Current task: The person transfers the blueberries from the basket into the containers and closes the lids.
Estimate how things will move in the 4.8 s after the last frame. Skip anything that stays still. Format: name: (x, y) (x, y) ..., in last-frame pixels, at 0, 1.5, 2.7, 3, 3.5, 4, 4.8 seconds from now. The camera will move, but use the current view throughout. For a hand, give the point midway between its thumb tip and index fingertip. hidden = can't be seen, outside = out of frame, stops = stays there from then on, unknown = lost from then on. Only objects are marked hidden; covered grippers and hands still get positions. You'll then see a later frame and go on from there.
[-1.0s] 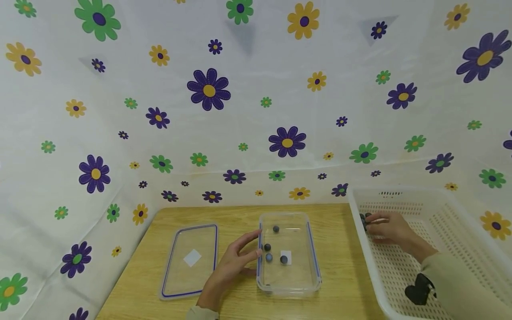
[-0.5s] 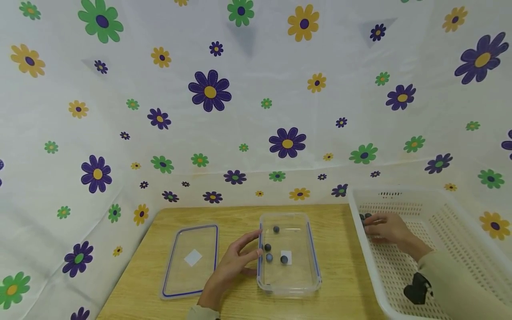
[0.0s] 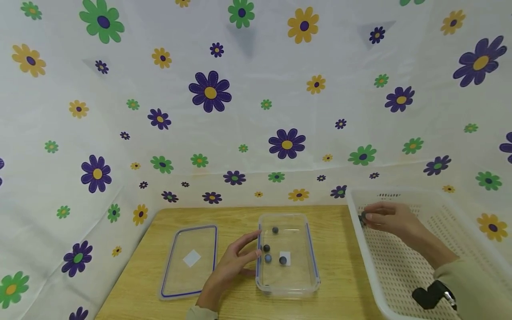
dark blueberry: (364, 216) (292, 226) (289, 277) stops
right hand: (363, 211) (293, 223) (292, 227) (304, 217) (361, 186) (371, 199) (364, 220)

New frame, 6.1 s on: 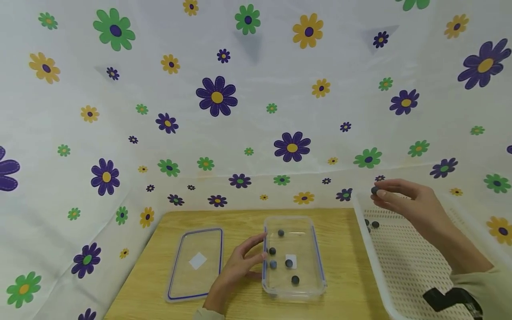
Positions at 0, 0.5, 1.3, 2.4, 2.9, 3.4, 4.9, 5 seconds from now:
dark blueberry: (374, 190) (353, 199) (299, 222) (297, 229) (273, 233) stops
right hand: (373, 190) (353, 198) (303, 222) (296, 231) (296, 231) (301, 221) (371, 197) (373, 199)

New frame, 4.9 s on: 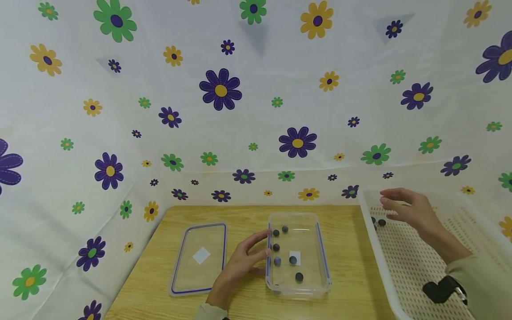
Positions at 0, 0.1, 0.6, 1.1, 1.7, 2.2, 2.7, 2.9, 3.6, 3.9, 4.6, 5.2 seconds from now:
dark blueberry: (382, 222) (382, 222) (382, 222) (381, 222) (387, 216) (394, 203) (378, 199) (369, 200) (341, 202) (319, 212) (301, 229) (286, 235)
right hand: (378, 195) (380, 197) (383, 212) (380, 219) (385, 214) (390, 200) (378, 197) (369, 199) (341, 202) (321, 210) (304, 226) (300, 229)

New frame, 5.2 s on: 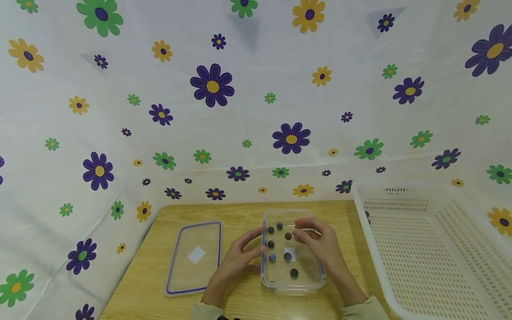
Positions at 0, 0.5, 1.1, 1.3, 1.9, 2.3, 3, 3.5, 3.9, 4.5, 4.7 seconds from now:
dusty blue blueberry: hidden hidden hidden hidden hidden hidden hidden (370, 204) (361, 199) (330, 209) (322, 207)
right hand: (295, 226) (298, 218) (346, 189) (359, 182) (366, 200) (365, 216) (365, 217) (368, 201) (361, 196) (330, 207) (321, 206)

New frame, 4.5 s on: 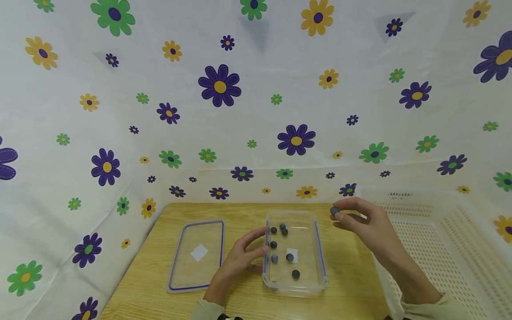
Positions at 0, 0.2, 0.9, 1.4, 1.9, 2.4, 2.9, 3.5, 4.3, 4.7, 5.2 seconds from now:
dusty blue blueberry: (334, 211) (327, 209) (301, 224) (296, 229) (282, 252) stops
dark blueberry: (370, 218) (370, 218) (370, 218) (370, 218) (370, 218) (370, 218) (370, 218) (370, 218) (371, 215) (371, 214) (371, 199)
right hand: (334, 209) (325, 208) (302, 222) (298, 227) (299, 227) (333, 201) (376, 180) (375, 194) (366, 215) (370, 213) (371, 198)

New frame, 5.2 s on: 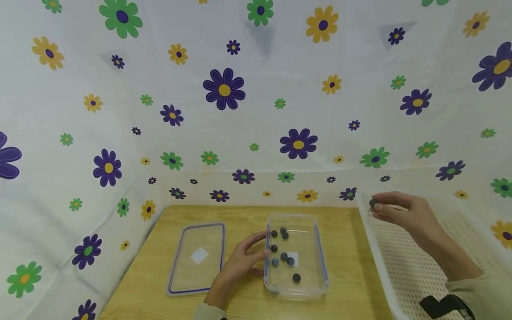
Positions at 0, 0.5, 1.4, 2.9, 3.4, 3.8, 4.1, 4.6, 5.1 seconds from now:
dark blueberry: (373, 203) (357, 203) (303, 222) (299, 231) stops
clear lid with blue seal: (198, 258) (198, 258) (198, 258) (198, 258) (198, 258) (197, 257) (198, 247) (236, 221) (282, 225)
left hand: (270, 238) (270, 237) (270, 238) (235, 228) (184, 235) (179, 243) (180, 234) (213, 211) (253, 217)
right hand: (372, 202) (356, 202) (305, 221) (267, 232) (228, 249) (224, 252) (227, 246) (266, 220) (312, 219)

